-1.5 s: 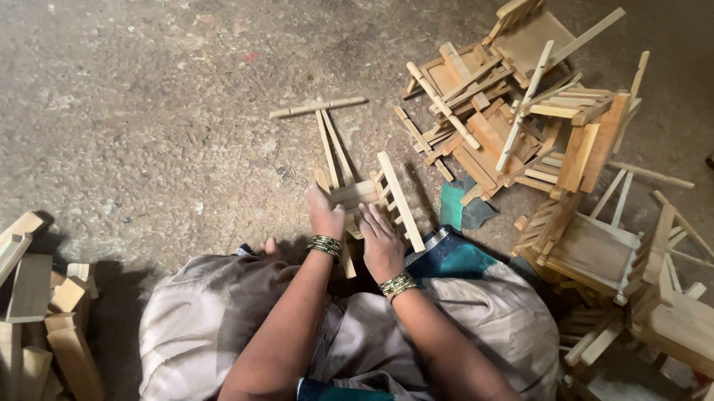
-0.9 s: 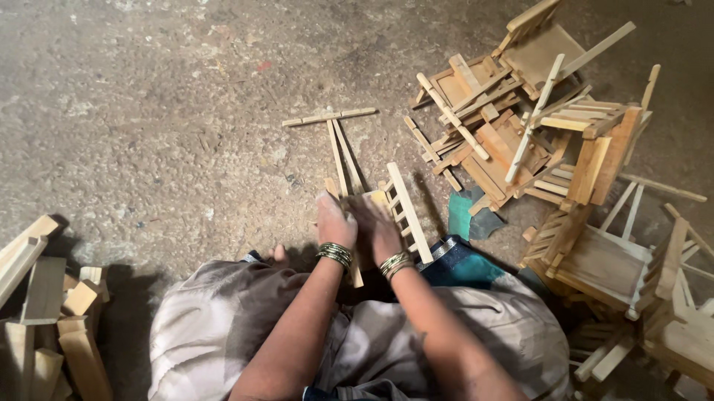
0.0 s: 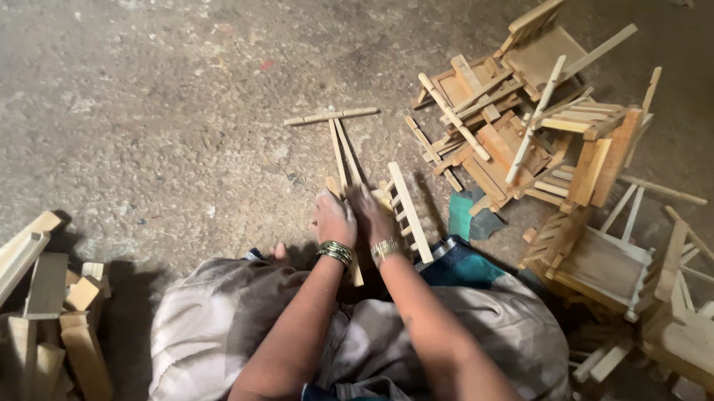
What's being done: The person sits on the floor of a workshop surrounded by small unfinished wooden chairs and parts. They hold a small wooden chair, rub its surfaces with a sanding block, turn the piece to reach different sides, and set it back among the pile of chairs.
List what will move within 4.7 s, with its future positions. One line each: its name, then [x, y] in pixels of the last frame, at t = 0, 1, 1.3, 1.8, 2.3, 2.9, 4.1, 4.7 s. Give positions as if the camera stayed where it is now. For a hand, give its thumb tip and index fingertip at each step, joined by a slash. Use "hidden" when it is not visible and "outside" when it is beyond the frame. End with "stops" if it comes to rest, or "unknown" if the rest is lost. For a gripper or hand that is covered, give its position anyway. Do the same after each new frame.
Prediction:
grey sandpaper with yellow backing: [374, 198] [376, 220] [376, 233] [375, 244] [414, 224] [395, 219] [370, 247] [371, 258]
left hand: [347, 205]/[330, 195] [347, 201]/[328, 192] [346, 199]/[331, 196] [345, 199]/[327, 189] [358, 194]/[330, 180] [366, 199]/[361, 185] [340, 200]/[317, 180] [338, 199]/[318, 179]
right hand: [355, 206]/[350, 189] [390, 221]/[382, 213] [384, 233]/[381, 230] [369, 247]/[379, 232] [431, 220]/[436, 210] [407, 213]/[405, 204] [370, 269]/[350, 252] [373, 287]/[358, 264]

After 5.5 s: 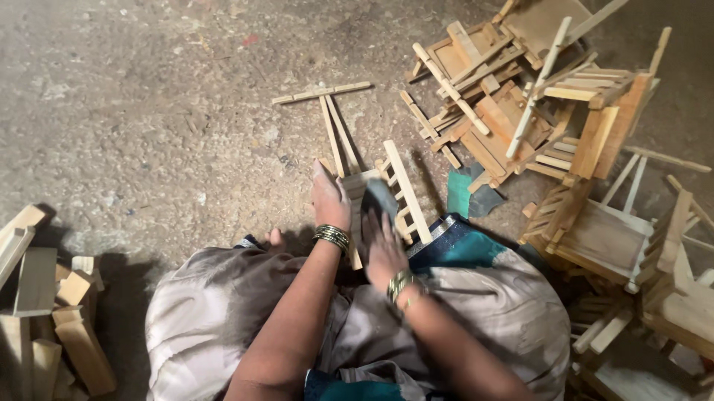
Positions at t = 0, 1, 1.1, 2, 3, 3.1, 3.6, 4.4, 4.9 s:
grey sandpaper with yellow backing: [379, 203] [385, 245] [388, 238] [374, 204] [370, 214] [367, 206] [369, 215] [367, 220] [358, 178]
right hand: [376, 254]/[368, 218] [405, 232]/[396, 223] [407, 212]/[399, 204] [371, 217]/[372, 214] [382, 225]/[374, 203] [379, 216]/[369, 195] [378, 222]/[371, 207] [375, 233]/[358, 211] [371, 188]/[356, 158]

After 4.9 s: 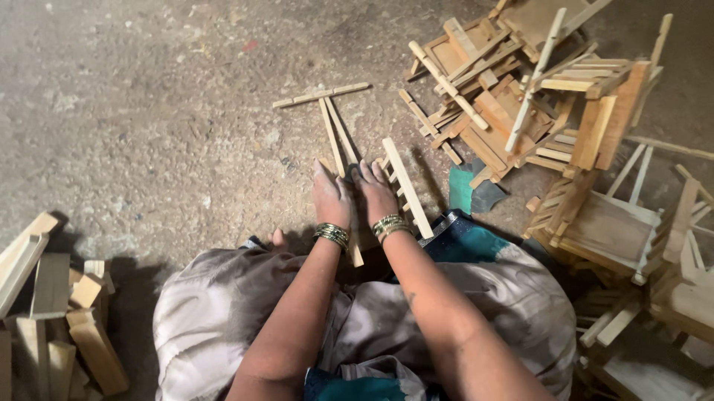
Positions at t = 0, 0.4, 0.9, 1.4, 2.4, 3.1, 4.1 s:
small pale wooden chair with T-shaped handle: [365, 188] [366, 188] [365, 189] [365, 188] [369, 189] [364, 188] [378, 180]
grey sandpaper with yellow backing: [359, 177] [367, 220] [369, 234] [362, 194] [374, 224] [384, 235] [478, 205]
left hand: [339, 179]/[313, 159] [339, 180]/[314, 161] [338, 181]/[314, 161] [337, 180]/[312, 160] [342, 182]/[316, 162] [342, 172]/[307, 152] [327, 266]/[316, 228]
right hand: [372, 186]/[357, 157] [377, 237]/[355, 215] [380, 251]/[359, 234] [368, 202]/[358, 180] [385, 241]/[371, 219] [387, 241]/[379, 232] [463, 172]/[437, 171]

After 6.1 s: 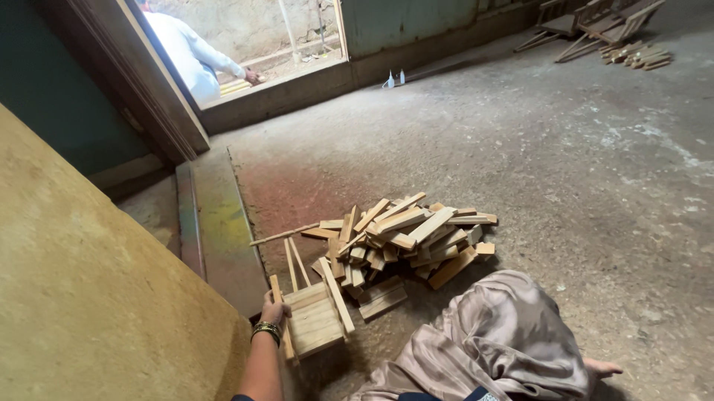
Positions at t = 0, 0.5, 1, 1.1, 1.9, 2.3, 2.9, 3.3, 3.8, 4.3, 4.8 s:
small pale wooden chair with T-shaped handle: [309, 309] [310, 321] [307, 325] [307, 325] [311, 324] hidden hidden hidden hidden hidden hidden
left hand: [292, 306]/[278, 280] [289, 317]/[279, 293] [286, 324]/[276, 301] [291, 313]/[280, 302] [283, 262]/[284, 259] [468, 269]/[473, 266] [587, 369]/[592, 374] [590, 365]/[592, 371] [586, 363]/[590, 370] [594, 362]/[599, 370] outside

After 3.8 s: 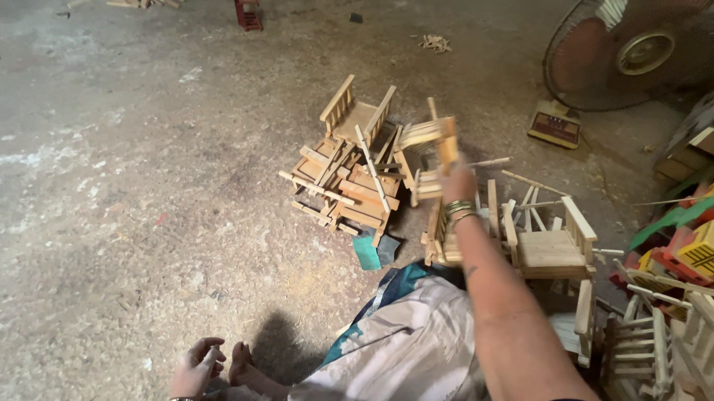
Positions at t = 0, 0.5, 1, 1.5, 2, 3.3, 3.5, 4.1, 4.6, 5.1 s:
grey sandpaper with yellow backing: hidden hidden hidden [341, 327] [376, 328] [359, 315] [361, 315] [363, 311] [303, 314] [295, 303]
small orange-brown wooden chair with T-shaped handle: [433, 154] [542, 133] [342, 254] [294, 289] [292, 302] [304, 299] [304, 300] [303, 298] [293, 301] [293, 304]
left hand: [220, 341]/[227, 336] [220, 335]/[228, 330] [258, 332]/[261, 318] [284, 323]/[264, 303] [285, 325]/[263, 303] [301, 302]/[273, 287] [301, 299]/[273, 286] [299, 300]/[276, 286] [289, 313]/[264, 301] [290, 326]/[264, 313]
right hand: [440, 162]/[455, 153] [566, 170]/[576, 164] [383, 284]/[378, 275] [336, 312]/[336, 307] [368, 309]/[363, 281] [361, 331]/[349, 293] [362, 331]/[346, 295] [361, 310]/[353, 297] [318, 331]/[289, 309] [313, 317]/[287, 299]

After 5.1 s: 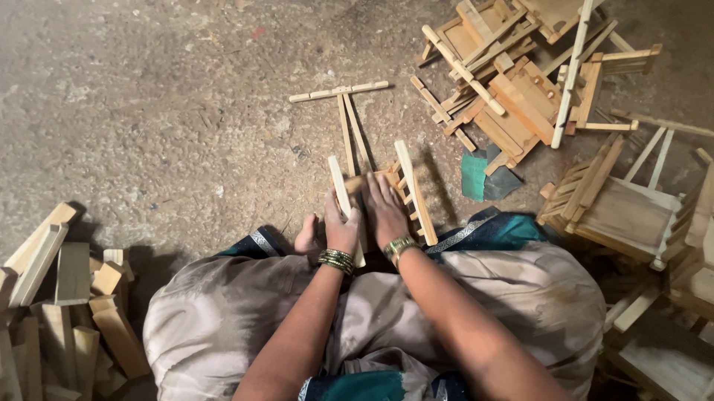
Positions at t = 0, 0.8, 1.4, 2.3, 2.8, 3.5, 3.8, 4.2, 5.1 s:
grey sandpaper with yellow backing: [368, 189] [365, 182] [355, 209] [369, 187] [373, 221] [368, 187] [356, 185] [380, 196] [381, 182]
right hand: [380, 211]/[361, 182] [370, 197]/[361, 166] [350, 231]/[345, 198] [353, 200]/[370, 166] [372, 239]/[375, 204] [370, 229]/[352, 194] [361, 229]/[345, 198] [365, 234]/[363, 202] [357, 209]/[362, 179]

